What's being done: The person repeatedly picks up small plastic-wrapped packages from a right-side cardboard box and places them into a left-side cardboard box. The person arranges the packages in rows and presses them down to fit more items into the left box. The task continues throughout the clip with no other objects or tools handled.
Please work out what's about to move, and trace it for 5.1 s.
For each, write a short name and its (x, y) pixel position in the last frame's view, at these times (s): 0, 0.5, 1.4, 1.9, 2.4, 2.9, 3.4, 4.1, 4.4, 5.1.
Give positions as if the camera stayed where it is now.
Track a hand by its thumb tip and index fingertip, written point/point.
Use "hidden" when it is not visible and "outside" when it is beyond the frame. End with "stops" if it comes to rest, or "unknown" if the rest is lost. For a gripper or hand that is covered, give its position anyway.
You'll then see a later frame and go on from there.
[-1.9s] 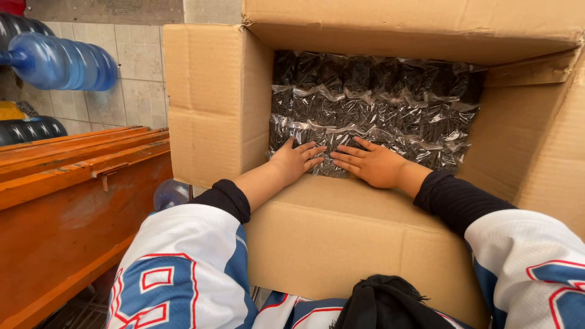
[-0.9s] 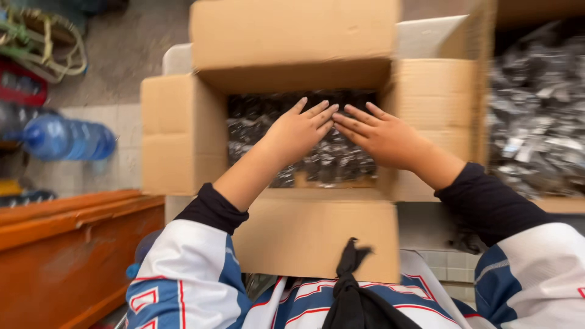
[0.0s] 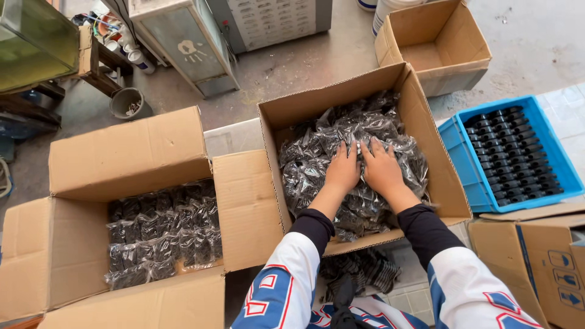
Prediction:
small black package in clear plastic wrap: (359, 152) (346, 150) (174, 203) (148, 257) (160, 265) (169, 264) (179, 267) (179, 267) (179, 267) hidden
left hand: (361, 166)/(356, 144) (349, 159)/(342, 147) (201, 228)/(172, 204) (149, 279)/(153, 258) (152, 278)/(157, 276) (150, 272)/(157, 270) (155, 279)/(173, 275) (164, 278)/(183, 275) (163, 278)/(182, 275) (174, 250)/(190, 239)
right hand: (369, 167)/(360, 144) (354, 165)/(343, 143) (193, 214)/(177, 195) (155, 259)/(142, 250) (159, 267)/(146, 268) (166, 271)/(161, 261) (188, 269)/(169, 272) (193, 268)/(176, 273) (194, 266)/(179, 273) (213, 245)/(197, 238)

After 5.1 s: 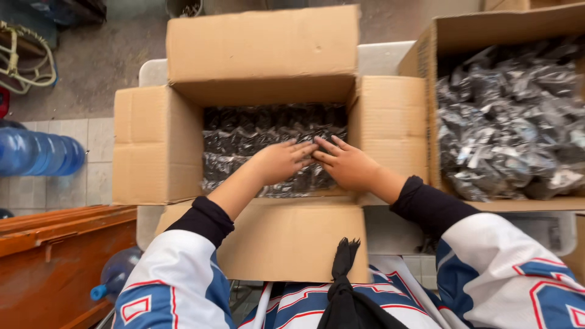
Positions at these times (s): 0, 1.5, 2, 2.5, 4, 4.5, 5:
small black package in clear plastic wrap: hidden (563, 125) (563, 125) (530, 102) (300, 179) (300, 183) (306, 188)
left hand: (293, 173)/(313, 165) (555, 166)/(561, 125) (548, 153)/(568, 123) (527, 130)/(535, 97) (290, 186)/(286, 193) (292, 193)/(292, 197) (286, 195)/(301, 196)
right hand: (337, 176)/(319, 165) (556, 152)/(569, 119) (557, 167)/(564, 136) (538, 147)/(529, 109) (291, 187)/(292, 182) (302, 182)/(300, 181) (322, 190)/(304, 188)

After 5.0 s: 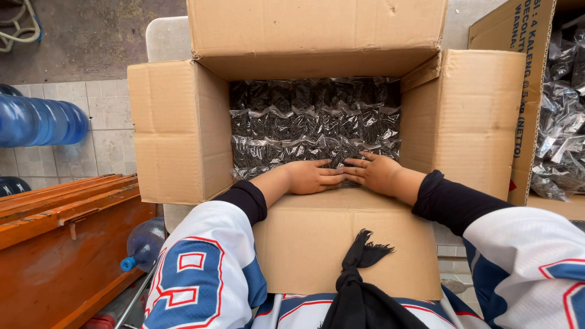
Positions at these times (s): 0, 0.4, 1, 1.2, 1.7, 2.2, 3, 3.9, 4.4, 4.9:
small black package in clear plastic wrap: hidden hidden hidden hidden hidden outside outside (399, 163) (373, 169) (373, 172)
left hand: (326, 189)/(343, 189) (317, 185)/(341, 191) (323, 184)/(348, 185) (348, 162)/(386, 158) (574, 160)/outside outside outside (415, 198)/(398, 159) (383, 197)/(377, 177) (369, 181)/(364, 177)
right hand: (366, 183)/(344, 179) (366, 185)/(342, 182) (370, 189)/(350, 186) (430, 166)/(396, 154) outside outside outside (406, 175)/(402, 148) (381, 194)/(379, 179) (380, 171)/(383, 171)

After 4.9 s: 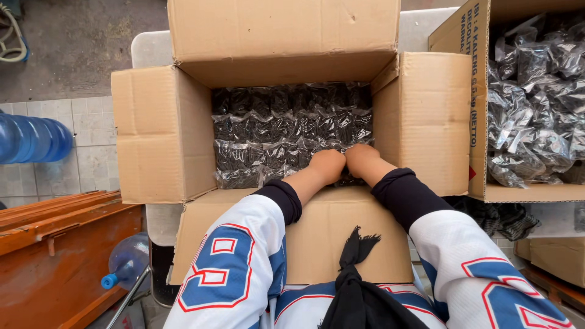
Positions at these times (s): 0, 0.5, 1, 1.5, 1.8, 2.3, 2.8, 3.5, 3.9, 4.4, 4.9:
small black package in clear plastic wrap: hidden hidden hidden hidden hidden hidden hidden outside (578, 68) (560, 58) (393, 118)
left hand: (343, 176)/(338, 173) (320, 188)/(345, 182) (329, 183)/(351, 183) (328, 184)/(350, 186) (327, 183)/(351, 184) (362, 174)/(363, 163) (526, 132)/(566, 99) (576, 79)/outside (581, 78)/(574, 59) outside/(574, 63) (422, 121)/(390, 75)
right hand: (353, 167)/(356, 168) (368, 183)/(357, 186) (371, 180)/(359, 181) (373, 180)/(363, 177) (372, 181)/(365, 178) (380, 171)/(369, 159) (559, 118)/(561, 87) (557, 111)/(567, 74) (576, 90)/outside (546, 86)/(583, 55) (406, 122)/(413, 105)

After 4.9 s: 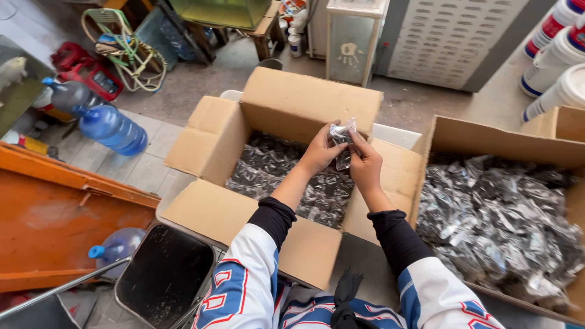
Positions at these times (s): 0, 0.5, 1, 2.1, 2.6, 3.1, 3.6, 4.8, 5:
small black package in clear plastic wrap: (343, 142) (285, 137) (255, 129) (253, 140) (255, 140) hidden hidden hidden hidden
left hand: (356, 146)/(346, 118) (284, 159)/(282, 126) (250, 145)/(261, 122) (251, 151)/(254, 140) (254, 152)/(256, 138) (323, 147)/(331, 127) (446, 210)/(465, 189) (489, 201)/(492, 189) (475, 220)/(504, 182)
right hand: (349, 146)/(350, 131) (290, 140)/(293, 130) (253, 150)/(255, 124) (255, 154)/(250, 135) (261, 158)/(254, 138) (333, 166)/(331, 133) (469, 222)/(461, 188) (488, 198)/(503, 190) (496, 192)/(527, 180)

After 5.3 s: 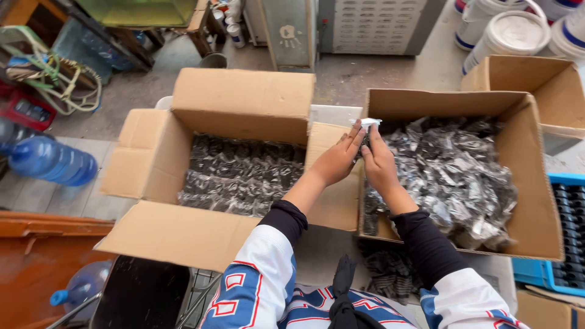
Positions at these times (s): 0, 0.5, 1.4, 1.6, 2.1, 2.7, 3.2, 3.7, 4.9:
small black package in clear plastic wrap: (368, 131) (231, 137) (204, 142) (203, 141) (205, 148) (205, 148) (212, 151) (212, 151) hidden
left hand: (356, 164)/(371, 130) (232, 166)/(233, 133) (201, 152)/(210, 135) (203, 149)/(210, 132) (201, 163)/(207, 141) (202, 164)/(208, 141) (204, 166)/(213, 144) (206, 165)/(212, 144) (438, 197)/(467, 172)
right hand: (365, 150)/(372, 127) (236, 171)/(235, 134) (204, 150)/(199, 133) (206, 144)/(199, 130) (206, 150)/(202, 139) (204, 149)/(200, 140) (212, 167)/(214, 147) (209, 164)/(212, 144) (452, 199)/(461, 166)

